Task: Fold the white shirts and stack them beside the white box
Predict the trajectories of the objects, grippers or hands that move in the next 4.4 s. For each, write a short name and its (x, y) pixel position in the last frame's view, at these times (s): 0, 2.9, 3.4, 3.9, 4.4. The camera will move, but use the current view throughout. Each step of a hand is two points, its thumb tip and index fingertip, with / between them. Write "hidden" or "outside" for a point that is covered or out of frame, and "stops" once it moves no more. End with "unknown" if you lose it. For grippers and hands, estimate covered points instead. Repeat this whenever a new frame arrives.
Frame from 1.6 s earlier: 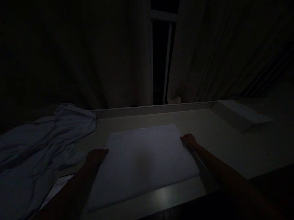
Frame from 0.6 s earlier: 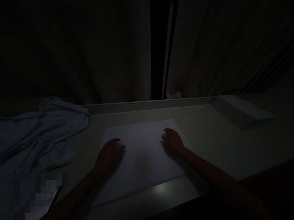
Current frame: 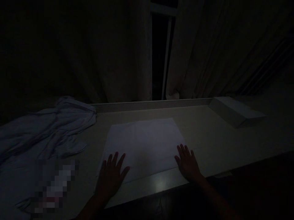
left hand: (127, 169)/(125, 155) (121, 149)/(118, 141) (126, 143)/(120, 135) (128, 134)/(119, 129) (124, 164)/(122, 153)
right hand: (176, 157)/(177, 146) (170, 143)/(172, 135) (169, 143)/(171, 135) (169, 143)/(170, 135) (170, 142)/(173, 135)

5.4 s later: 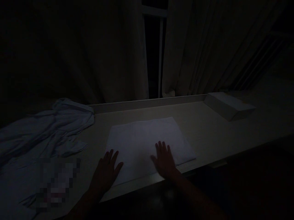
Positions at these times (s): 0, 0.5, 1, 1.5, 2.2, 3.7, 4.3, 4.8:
left hand: (121, 165)/(118, 153) (121, 165)/(119, 153) (130, 164)/(124, 151) (140, 164)/(135, 152) (125, 170)/(118, 158) (125, 171)/(116, 158) (178, 178)/(180, 162) (197, 175)/(198, 156)

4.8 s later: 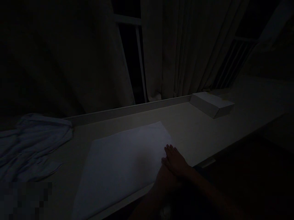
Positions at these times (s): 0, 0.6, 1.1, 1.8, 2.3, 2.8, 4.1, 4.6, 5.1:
folded white shirt: (129, 163) (129, 163) (129, 163) (129, 163) (129, 163) (130, 173) (132, 185) (123, 178) (122, 154)
right hand: (163, 160)/(165, 148) (152, 130)/(158, 124) (121, 154)/(121, 143) (158, 166)/(154, 153) (177, 177)/(172, 162) (191, 172)/(182, 165) (193, 174)/(186, 168) (192, 144)/(190, 141) (167, 107)/(168, 108)

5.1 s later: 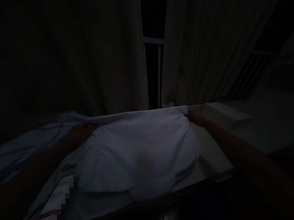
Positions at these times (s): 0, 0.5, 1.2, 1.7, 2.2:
folded white shirt: (142, 153) (146, 152) (147, 157) (147, 158) (147, 160)
left hand: (94, 125)/(93, 127) (110, 163)/(105, 163) (102, 186)/(98, 182) (101, 189)/(98, 185) (99, 194)/(100, 188)
right hand: (184, 114)/(184, 115) (185, 143)/(187, 140) (194, 160)/(192, 154) (196, 162)/(194, 156) (196, 161)/(195, 157)

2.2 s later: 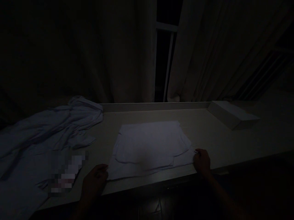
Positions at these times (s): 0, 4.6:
left hand: (106, 172)/(106, 168) (129, 150)/(124, 141)
right hand: (197, 155)/(196, 150) (176, 142)/(181, 135)

